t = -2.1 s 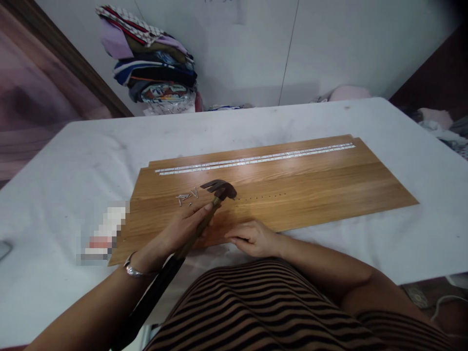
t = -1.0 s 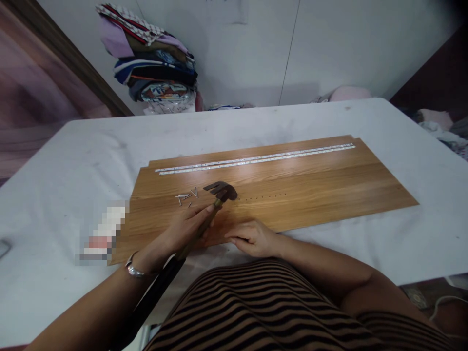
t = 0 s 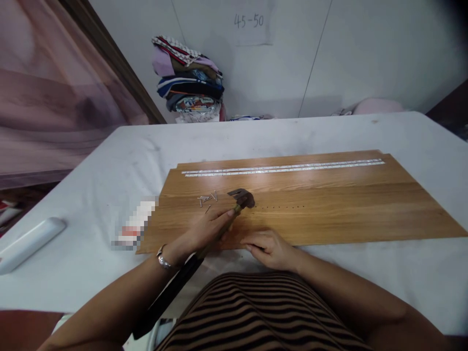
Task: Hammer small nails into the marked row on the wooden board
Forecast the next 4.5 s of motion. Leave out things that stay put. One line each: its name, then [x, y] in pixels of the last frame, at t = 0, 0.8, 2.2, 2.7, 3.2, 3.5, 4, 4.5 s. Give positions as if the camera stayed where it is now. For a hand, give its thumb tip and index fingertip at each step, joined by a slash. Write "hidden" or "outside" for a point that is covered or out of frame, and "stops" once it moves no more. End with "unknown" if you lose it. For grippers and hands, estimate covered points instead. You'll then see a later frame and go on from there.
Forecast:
claw hammer with yellow and black handle: [208, 246] [207, 246] [305, 220] [305, 230] [298, 243] stops
left hand: [236, 212]/[238, 223] [235, 210]/[236, 220] [272, 187]/[277, 193] [234, 224]/[236, 230] [239, 228]/[241, 231] stops
right hand: [247, 247]/[239, 249] [247, 248]/[239, 248] [290, 205]/[280, 203] [285, 213]/[270, 203] [273, 228]/[263, 217] [272, 230]/[263, 220] stops

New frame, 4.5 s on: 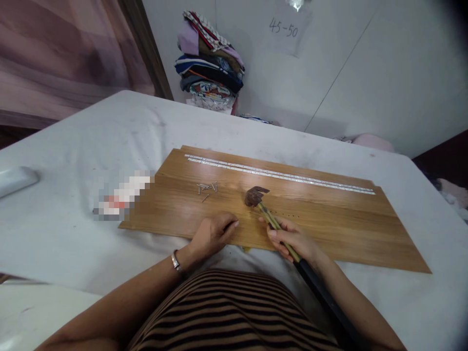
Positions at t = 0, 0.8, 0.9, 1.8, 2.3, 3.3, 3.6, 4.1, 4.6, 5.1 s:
left hand: [237, 224]/[237, 228] [237, 223]/[237, 228] [237, 224]/[237, 228] [218, 214]/[216, 218] stops

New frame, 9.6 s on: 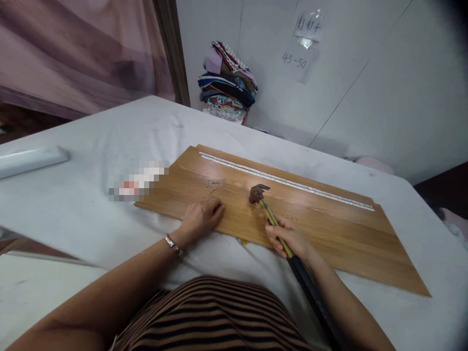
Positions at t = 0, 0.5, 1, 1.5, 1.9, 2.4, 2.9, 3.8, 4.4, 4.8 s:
claw hammer with yellow and black handle: [285, 247] [285, 246] [287, 244] [284, 214] [201, 183] [202, 224] [204, 222] [205, 221] [208, 221] [210, 221]
left hand: [222, 207]/[219, 211] [222, 207]/[218, 211] [228, 203]/[226, 209] [286, 164]/[285, 179] [241, 144]/[241, 157] [242, 190]/[240, 203] [246, 194]/[242, 205] [247, 196]/[243, 206] stops
right hand: [267, 227]/[260, 219] [267, 227]/[260, 220] [270, 225]/[264, 218] [275, 193]/[270, 179] [247, 242]/[235, 238] [258, 234]/[248, 229] [257, 232]/[248, 227] [323, 202]/[325, 190] [312, 206]/[311, 200] [311, 206]/[310, 200]

